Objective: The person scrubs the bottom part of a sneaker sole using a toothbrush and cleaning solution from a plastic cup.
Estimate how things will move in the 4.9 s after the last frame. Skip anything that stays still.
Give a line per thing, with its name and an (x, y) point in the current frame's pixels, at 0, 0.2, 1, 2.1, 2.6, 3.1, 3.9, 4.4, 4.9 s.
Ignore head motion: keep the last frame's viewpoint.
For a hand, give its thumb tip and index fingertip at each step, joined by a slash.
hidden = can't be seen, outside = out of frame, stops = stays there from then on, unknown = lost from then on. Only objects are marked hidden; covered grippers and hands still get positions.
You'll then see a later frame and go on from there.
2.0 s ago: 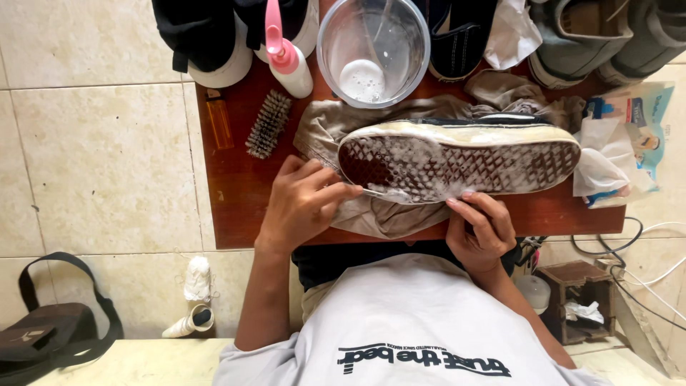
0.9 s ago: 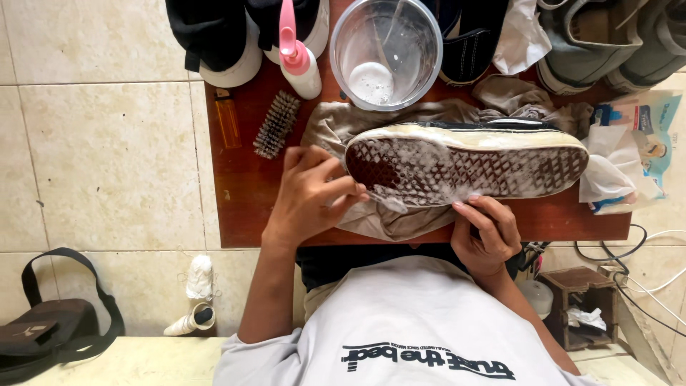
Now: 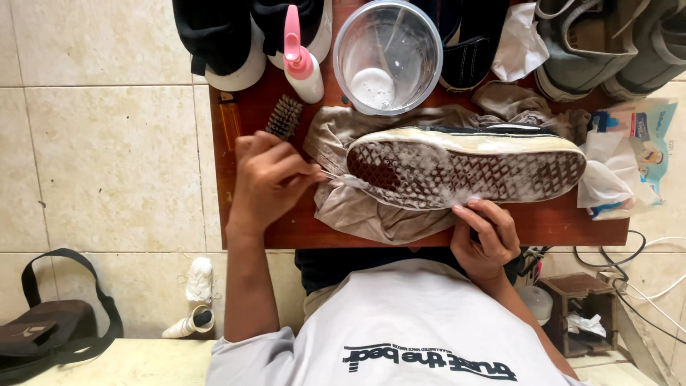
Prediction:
clear plastic toothbrush: (333, 177) (353, 189) (364, 187) (368, 173) (346, 160) (376, 181) (344, 173) (336, 178) (362, 198)
left hand: (327, 175)/(313, 178) (342, 178)/(328, 185) (351, 178)/(336, 185) (357, 169)/(346, 173) (338, 161)/(334, 167) (357, 174)/(354, 180) (330, 172)/(326, 178) (329, 189)/(324, 189) (363, 215)/(355, 206)

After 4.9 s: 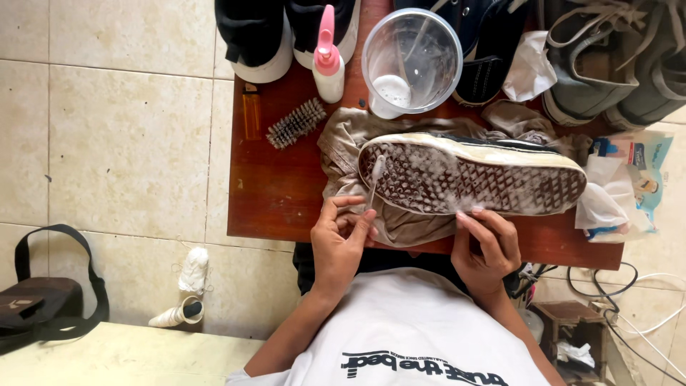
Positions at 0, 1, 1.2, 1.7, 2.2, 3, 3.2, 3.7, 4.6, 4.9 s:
clear plastic toothbrush: (372, 195) (421, 199) (403, 186) (410, 172) (401, 170) (404, 166) (394, 179) (393, 177) (405, 163) (404, 155)
left hand: (372, 212)/(364, 203) (374, 204)/(347, 127) (376, 204)/(352, 114) (383, 203)/(350, 113) (384, 201)/(345, 115) stops
right hand: (465, 214)/(458, 214) (464, 222)/(439, 200) (438, 209)/(410, 191) (442, 187)/(412, 177) (453, 172)/(412, 168) (446, 171)/(411, 168) (438, 173)/(404, 173) (439, 174)/(404, 170) (444, 168)/(409, 164) (438, 171)/(408, 165)

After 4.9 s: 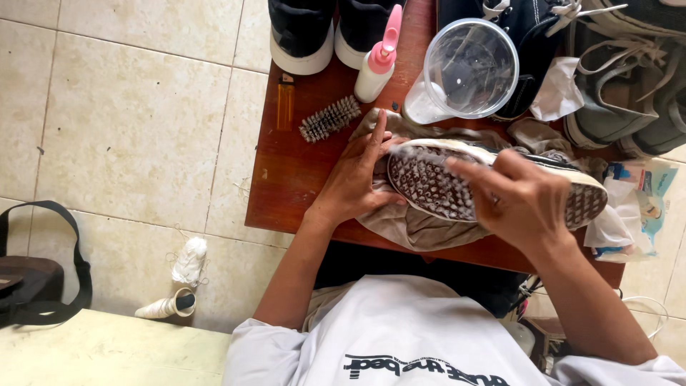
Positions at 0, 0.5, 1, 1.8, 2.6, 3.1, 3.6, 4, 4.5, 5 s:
clear plastic toothbrush: (441, 160) (442, 184) (441, 171) (447, 188) (433, 166) (453, 162) (507, 79) (509, 78) (512, 77) (532, 110)
right hand: (472, 179)/(444, 170) (478, 185)/(448, 181) (482, 173)/(450, 171) (477, 178)/(453, 179) (454, 170)/(440, 167) (476, 172)/(466, 167) (504, 77)/(521, 80) (440, 98)/(480, 104) (533, 90)/(535, 91) (557, 132)/(572, 140)

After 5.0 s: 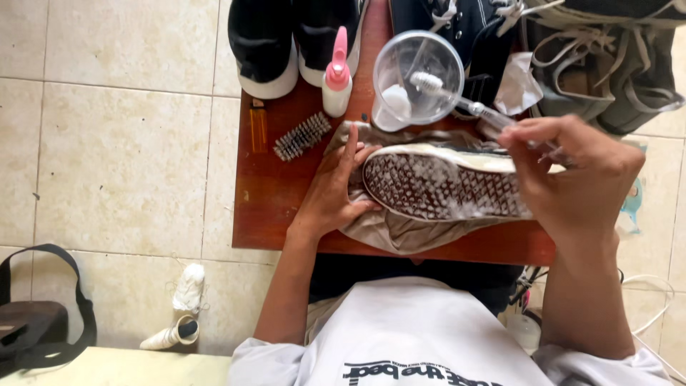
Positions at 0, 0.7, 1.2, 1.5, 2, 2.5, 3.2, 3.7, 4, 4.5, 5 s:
clear plastic toothbrush: (479, 110) (433, 200) (465, 186) (463, 188) (468, 189) (440, 209) (437, 188) (424, 194) (414, 174) (422, 199) (405, 175)
right hand: (505, 129)/(519, 134) (471, 203)/(449, 201) (491, 201)/(475, 193) (493, 203)/(476, 192) (494, 208)/(474, 197) (476, 216)/(456, 210) (467, 205)/(447, 201) (457, 188)/(433, 189) (453, 172)/(426, 179) (452, 181)/(428, 193) (440, 168)/(415, 175)

